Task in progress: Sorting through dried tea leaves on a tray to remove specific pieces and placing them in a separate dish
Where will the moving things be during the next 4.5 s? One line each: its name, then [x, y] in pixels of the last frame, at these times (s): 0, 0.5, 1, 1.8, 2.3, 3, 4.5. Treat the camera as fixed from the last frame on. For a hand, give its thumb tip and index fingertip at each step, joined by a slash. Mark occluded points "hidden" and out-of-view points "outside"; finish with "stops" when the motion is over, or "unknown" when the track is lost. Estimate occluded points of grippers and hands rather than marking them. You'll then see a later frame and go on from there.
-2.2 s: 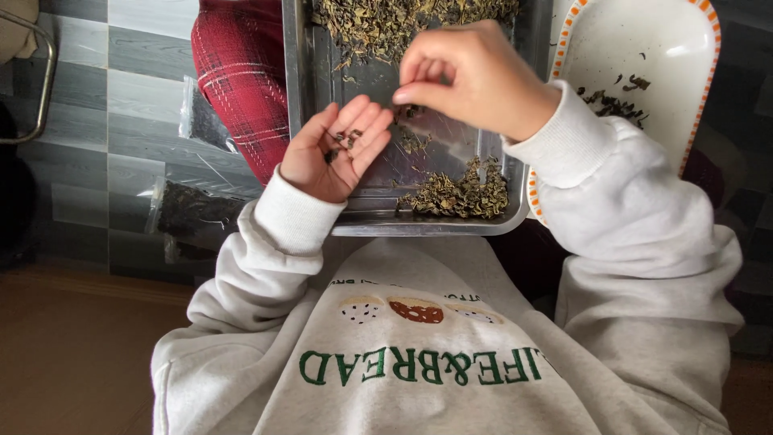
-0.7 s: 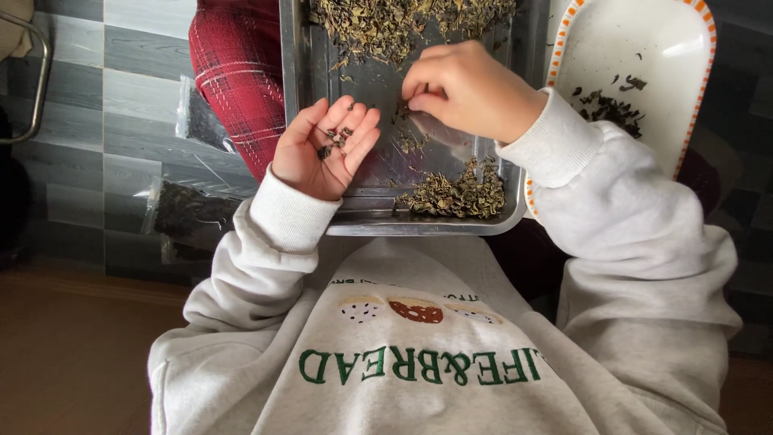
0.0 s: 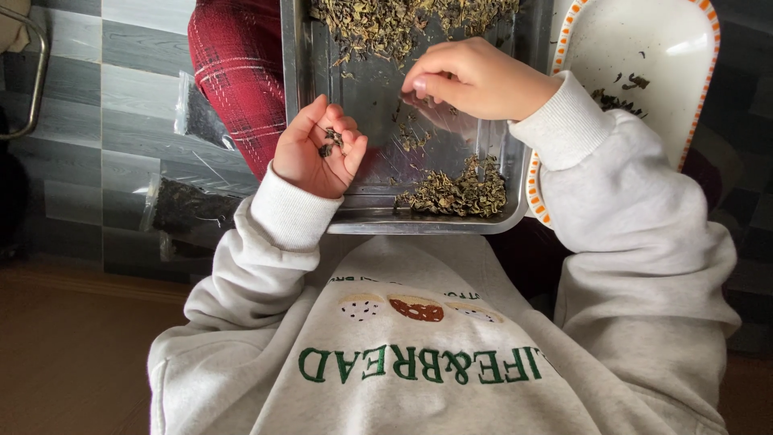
first bunch of dark tea leaf pieces: [330, 141] [314, 149] [316, 148] [320, 147] [322, 147] hidden hidden
left hand: [322, 100]/[332, 116] [295, 97]/[301, 122] [305, 98]/[313, 120] [313, 95]/[316, 122] [317, 97]/[325, 122] [710, 42]/[662, 51] outside
right hand: [416, 87]/[406, 93] [412, 142]/[405, 139] [397, 153]/[398, 159] [452, 101]/[457, 106] [418, 137]/[404, 137] [486, 194]/[480, 168] [478, 199]/[471, 185]

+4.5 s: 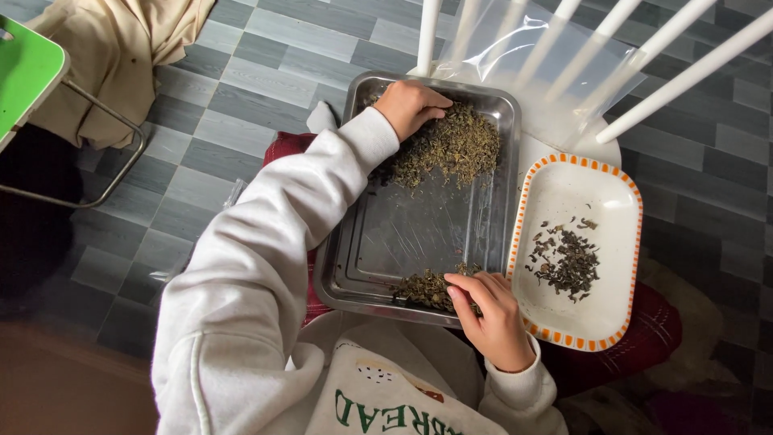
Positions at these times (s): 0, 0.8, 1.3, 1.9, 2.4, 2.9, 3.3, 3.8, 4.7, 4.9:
pinch of dried green tea leaves: hidden [428, 199] [403, 238] stops
left hand: [444, 113]/[452, 103] [432, 202]/[437, 195] [429, 211]/[427, 220] [414, 227]/[415, 226] [412, 227]/[413, 230] [413, 232]/[415, 233] [412, 215]/[412, 218] [405, 221]/[406, 240] [390, 240]/[400, 236] [391, 233]/[389, 237]
right hand: [452, 290]/[447, 278] [449, 285]/[445, 275] [448, 277]/[442, 266] [431, 248]/[427, 234] [425, 244]/[427, 241] [423, 247]/[433, 248] [431, 235]/[440, 242] [402, 227]/[400, 223] [417, 229]/[422, 232] [428, 237]/[429, 236]

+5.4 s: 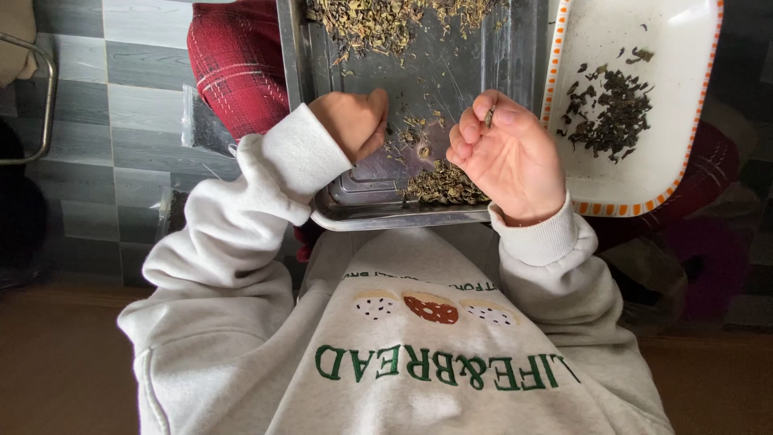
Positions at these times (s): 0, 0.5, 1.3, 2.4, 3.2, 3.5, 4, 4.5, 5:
second bunch of dark tea leaf pieces: hidden hidden [314, 101] hidden [341, 108] hidden hidden hidden hidden
left hand: [383, 130]/[373, 121] [386, 103]/[382, 119] [297, 58]/[327, 49] [316, 56]/[325, 67] [341, 68]/[372, 66] [367, 84]/[363, 108] [396, 139]/[392, 140] [398, 140]/[389, 139] [351, 84]/[345, 91]
right hand: [497, 117]/[483, 114] [418, 135]/[419, 129] [383, 136]/[387, 128] [404, 157]/[414, 145] [351, 107]/[345, 97] [414, 137]/[413, 139] [414, 134]/[415, 133] [420, 121]/[426, 122] [409, 121]/[406, 129]

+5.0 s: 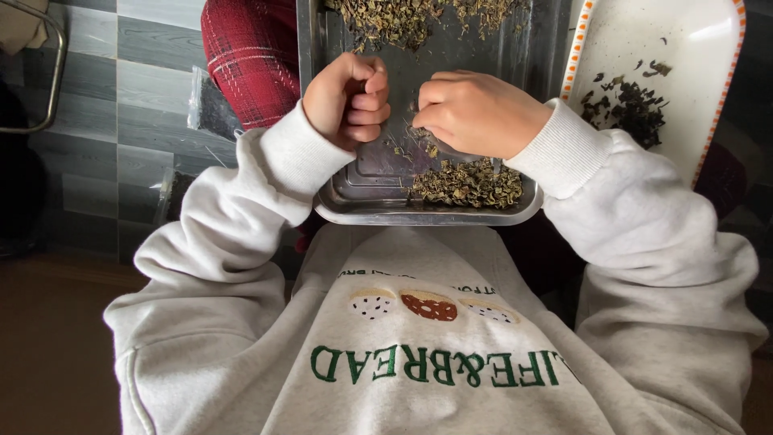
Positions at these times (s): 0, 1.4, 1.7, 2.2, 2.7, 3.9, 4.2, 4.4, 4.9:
second bunch of dark tea leaf pieces: hidden hidden hidden hidden hidden [366, 88] [371, 96] [390, 119] [335, 67]
left hand: [373, 79]/[366, 85] [375, 55]/[364, 84] [380, 58]/[367, 86] [401, 87]/[389, 114] [415, 114]/[421, 105] [403, 48]/[375, 76] [391, 57]/[411, 77] [410, 78]/[421, 103] [341, 19]/[367, 29]
right hand: [426, 121]/[422, 128] [423, 113]/[431, 118] [423, 108]/[428, 112] [402, 89]/[418, 98] [440, 148]/[441, 146] [441, 156]/[456, 156] [445, 144]/[451, 143] [404, 102]/[414, 108] [452, 214]/[414, 168]

